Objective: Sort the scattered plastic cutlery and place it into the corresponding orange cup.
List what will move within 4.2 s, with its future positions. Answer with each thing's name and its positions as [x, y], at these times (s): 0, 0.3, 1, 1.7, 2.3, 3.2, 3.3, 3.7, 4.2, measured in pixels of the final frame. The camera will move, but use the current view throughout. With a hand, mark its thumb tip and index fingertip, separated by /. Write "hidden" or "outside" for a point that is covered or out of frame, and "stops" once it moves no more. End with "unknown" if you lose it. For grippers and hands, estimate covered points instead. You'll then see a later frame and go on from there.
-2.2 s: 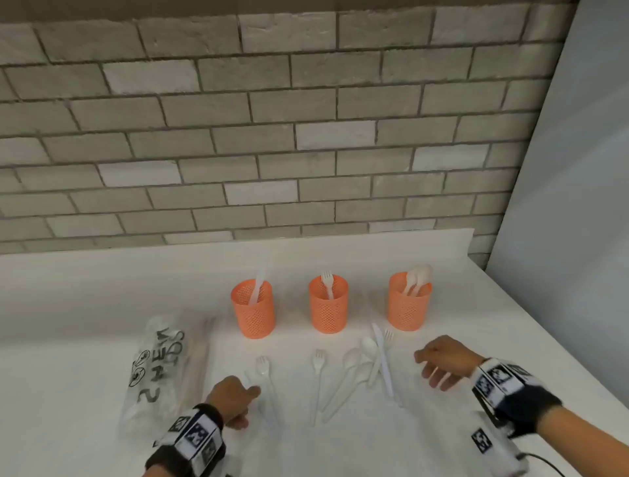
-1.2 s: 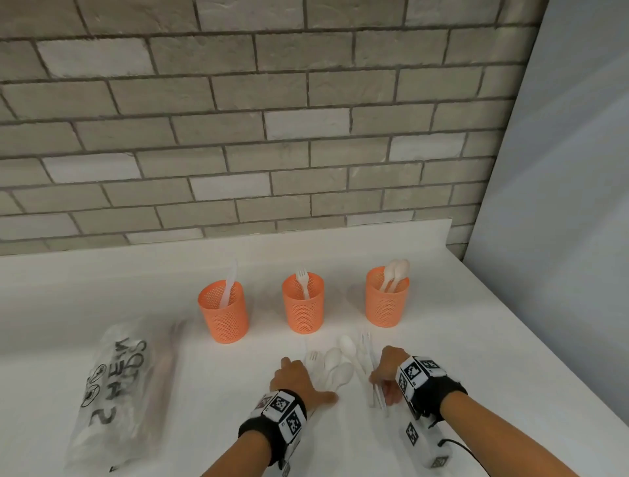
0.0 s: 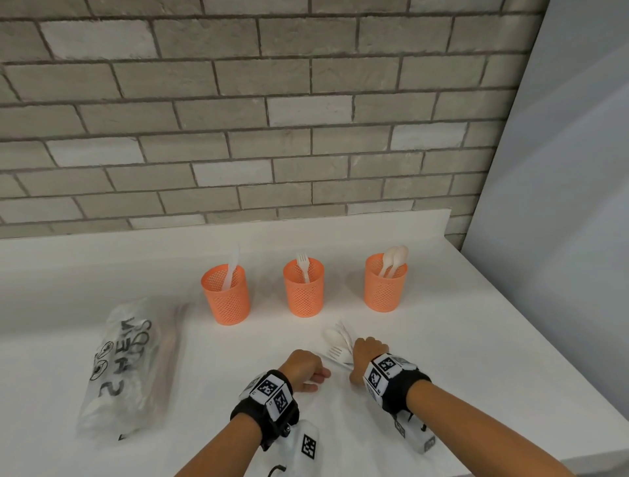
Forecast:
bunch of white plastic cutlery: [341, 349] [340, 354] [330, 325] [324, 278] [303, 286] [308, 278] [310, 274] [321, 268] [311, 269]
left hand: [318, 363]/[325, 366] [319, 369]/[325, 372] [321, 375]/[326, 379] [312, 306]/[340, 326] [305, 306]/[321, 318] [305, 312]/[317, 312] [307, 308]/[319, 305] [312, 304]/[324, 302] [303, 258]/[293, 264]
right hand: [356, 370]/[361, 350] [355, 373]/[361, 361] [333, 347]/[339, 346] [298, 288]/[307, 285] [277, 302]/[290, 288] [289, 285]/[294, 276] [291, 285]/[296, 273] [305, 280]/[307, 281] [295, 281]/[304, 276]

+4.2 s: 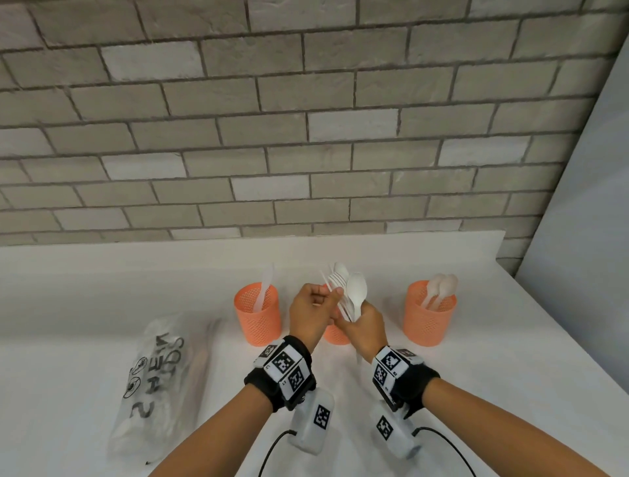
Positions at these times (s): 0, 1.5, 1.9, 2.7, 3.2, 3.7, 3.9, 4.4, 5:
bunch of white plastic cutlery: [348, 297] [349, 302] [350, 302] [355, 288] [352, 297] [350, 305] [345, 304] [335, 301] [350, 304]
white plastic knives: hidden [300, 271] [306, 285] [317, 292] [313, 268] [322, 271] [307, 261] [277, 254] [243, 247]
left hand: [340, 287]/[330, 293] [313, 263]/[315, 267] [316, 269]/[319, 278] [302, 268]/[318, 277] [335, 269]/[332, 274] [338, 275]/[333, 284] [315, 258]/[314, 263] [281, 245]/[291, 254] [260, 236]/[255, 258]
right hand: [330, 310]/[340, 303] [337, 306]/[341, 322] [334, 306]/[336, 312] [339, 293]/[337, 298] [347, 308]/[347, 284] [349, 316]/[348, 287] [348, 319]/[347, 291] [334, 314]/[335, 297] [341, 294]/[341, 315]

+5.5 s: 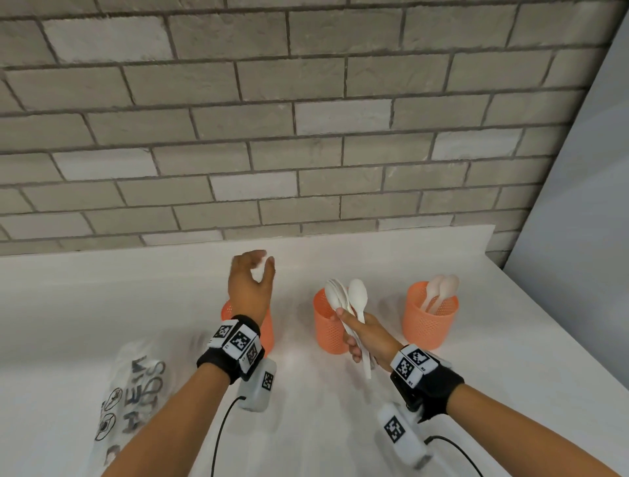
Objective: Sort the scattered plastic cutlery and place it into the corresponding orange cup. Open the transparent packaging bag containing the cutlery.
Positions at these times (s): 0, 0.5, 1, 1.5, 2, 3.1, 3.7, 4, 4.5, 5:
bunch of white plastic cutlery: [352, 315] [350, 310] [363, 316] [358, 313] [338, 316] [344, 324] [414, 276] [451, 251] [431, 286] [434, 291]
white plastic knives: [258, 272] [253, 300] stops
white plastic forks: hidden hidden [333, 305] [308, 313] [309, 297] [318, 312] [312, 291] [313, 247] [335, 288] [332, 292]
left hand: [268, 260]/[267, 256] [337, 287]/[327, 293] [318, 287]/[323, 287] [330, 287]/[329, 300] [338, 293]/[328, 290] [334, 311]/[341, 318] [328, 268]/[332, 271] [319, 224]/[326, 248] [337, 281]/[345, 275] [344, 274]/[332, 254]
right hand: [337, 307]/[332, 320] [332, 309]/[335, 321] [349, 300]/[333, 302] [334, 308]/[339, 327] [326, 331]/[332, 336] [336, 313]/[327, 334] [394, 269]/[396, 292] [432, 236]/[436, 264] [422, 280]/[416, 263] [409, 265]/[411, 242]

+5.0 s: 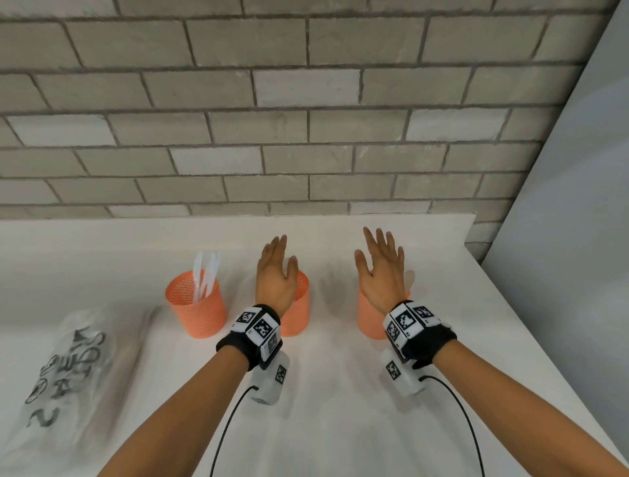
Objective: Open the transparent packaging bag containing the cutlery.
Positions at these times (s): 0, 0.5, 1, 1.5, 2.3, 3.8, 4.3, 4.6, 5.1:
left hand: [290, 257]/[282, 235] [235, 334]/[248, 330] unknown
right hand: [359, 251]/[366, 227] [336, 441]/[327, 440] unknown

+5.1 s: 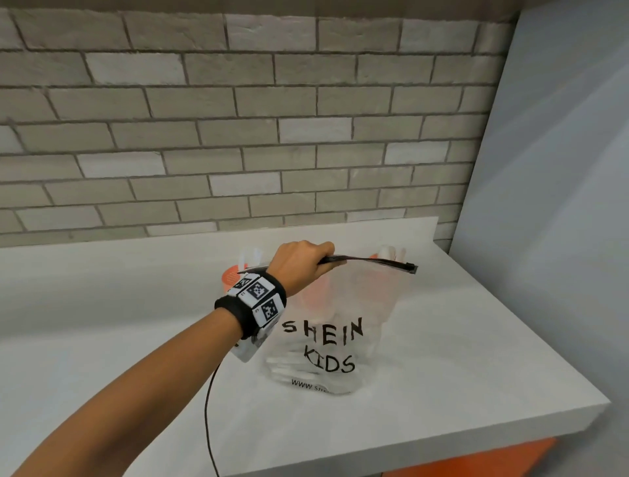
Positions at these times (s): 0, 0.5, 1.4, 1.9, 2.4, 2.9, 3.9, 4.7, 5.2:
transparent SHEIN zip bag: hidden hidden [333, 317] [325, 317] [325, 320] [326, 341] [333, 347] [336, 342] [328, 344]

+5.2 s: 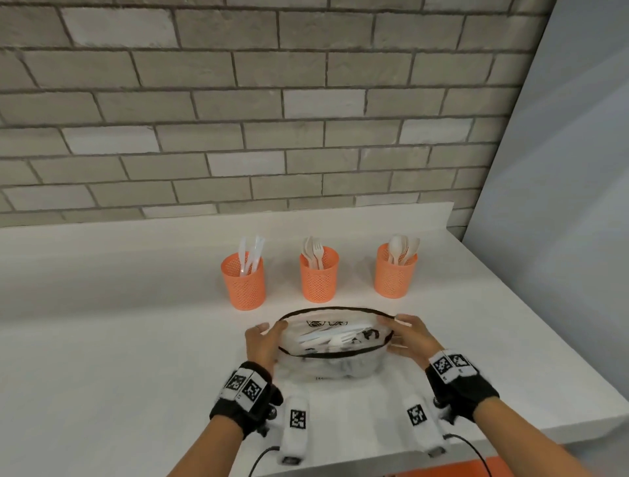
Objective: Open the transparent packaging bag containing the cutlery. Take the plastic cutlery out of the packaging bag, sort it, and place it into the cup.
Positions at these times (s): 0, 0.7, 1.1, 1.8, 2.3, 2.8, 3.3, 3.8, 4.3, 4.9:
transparent SHEIN zip bag: [334, 342] [329, 344] [354, 360] [349, 343] [345, 353] [350, 361] [347, 366] [342, 354] [338, 345] [339, 331]
left hand: [291, 322]/[279, 327] [308, 373]/[293, 345] [351, 359]/[341, 372] [321, 303]/[318, 310] [326, 314]/[313, 332] [327, 340]/[320, 331] [296, 380]/[302, 341] [303, 372]/[299, 324] [299, 337]/[307, 322] [300, 322]/[304, 301]
right hand: [375, 318]/[383, 313] [357, 315]/[357, 306] [362, 344]/[383, 306] [396, 323]/[386, 308] [375, 323]/[381, 336] [370, 336]/[398, 323] [397, 356]/[396, 340] [398, 341]/[379, 327] [376, 330]/[363, 312] [363, 330]/[356, 318]

